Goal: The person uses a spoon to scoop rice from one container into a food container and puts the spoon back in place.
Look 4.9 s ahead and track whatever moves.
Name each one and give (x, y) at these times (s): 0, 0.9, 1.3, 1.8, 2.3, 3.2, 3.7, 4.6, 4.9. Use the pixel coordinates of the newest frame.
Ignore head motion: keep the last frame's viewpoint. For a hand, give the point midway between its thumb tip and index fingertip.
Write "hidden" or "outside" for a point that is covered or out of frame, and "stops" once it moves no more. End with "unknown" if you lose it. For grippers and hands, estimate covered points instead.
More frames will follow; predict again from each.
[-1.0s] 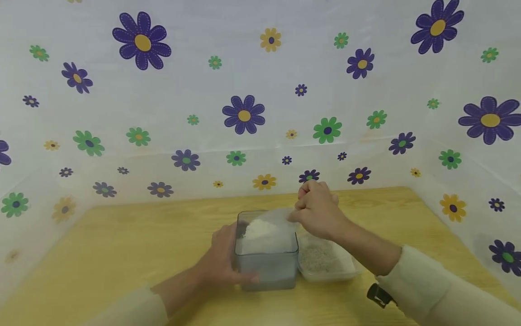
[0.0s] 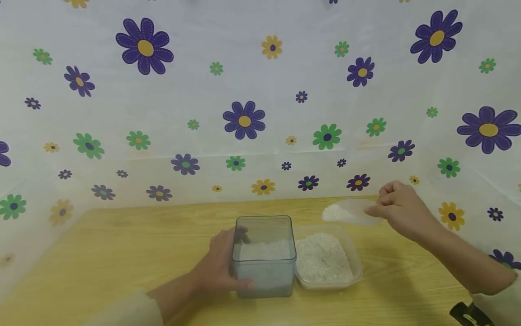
translucent plastic scoop: (350, 213) (374, 241) (377, 249) (375, 249) (348, 239) (264, 237) (257, 246) (263, 244) (265, 237)
right hand: (360, 207) (378, 233) (380, 238) (375, 235) (354, 226) (272, 213) (260, 228) (268, 232) (276, 225)

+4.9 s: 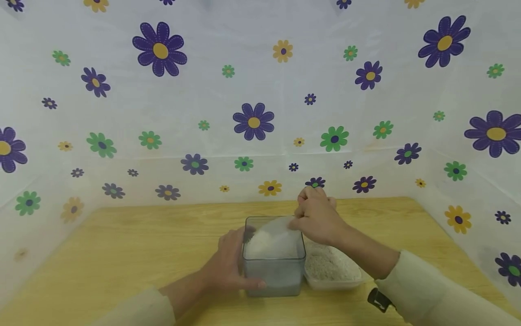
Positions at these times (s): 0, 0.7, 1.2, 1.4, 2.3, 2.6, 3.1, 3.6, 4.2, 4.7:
translucent plastic scoop: (274, 236) (300, 213) (332, 208) (335, 217) (328, 208) (299, 207) (273, 245) stops
right hand: (284, 224) (313, 205) (337, 204) (338, 211) (339, 194) (309, 191) (271, 211) (270, 226) (275, 231) (278, 231)

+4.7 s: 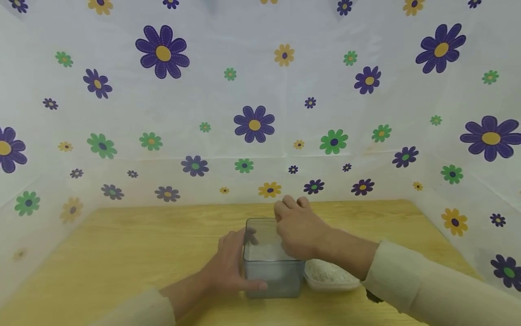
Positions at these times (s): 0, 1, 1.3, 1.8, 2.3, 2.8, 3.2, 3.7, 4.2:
translucent plastic scoop: (273, 249) (271, 245) (272, 237) (283, 228) (314, 222) (341, 228) (351, 242) (363, 240) (361, 237)
right hand: (279, 233) (277, 231) (283, 226) (298, 219) (326, 214) (350, 222) (359, 234) (368, 230) (367, 223)

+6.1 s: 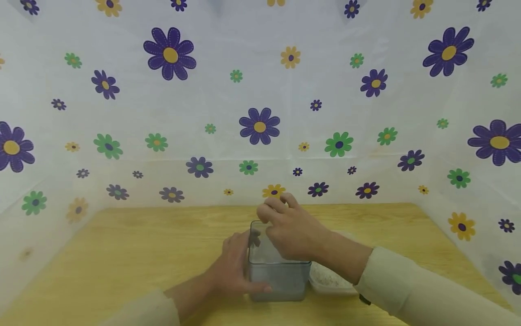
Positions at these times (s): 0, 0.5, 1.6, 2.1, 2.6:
translucent plastic scoop: (274, 249) (273, 250) (288, 228) (331, 214) (336, 241)
right hand: (268, 228) (273, 239) (302, 218) (341, 208) (348, 225)

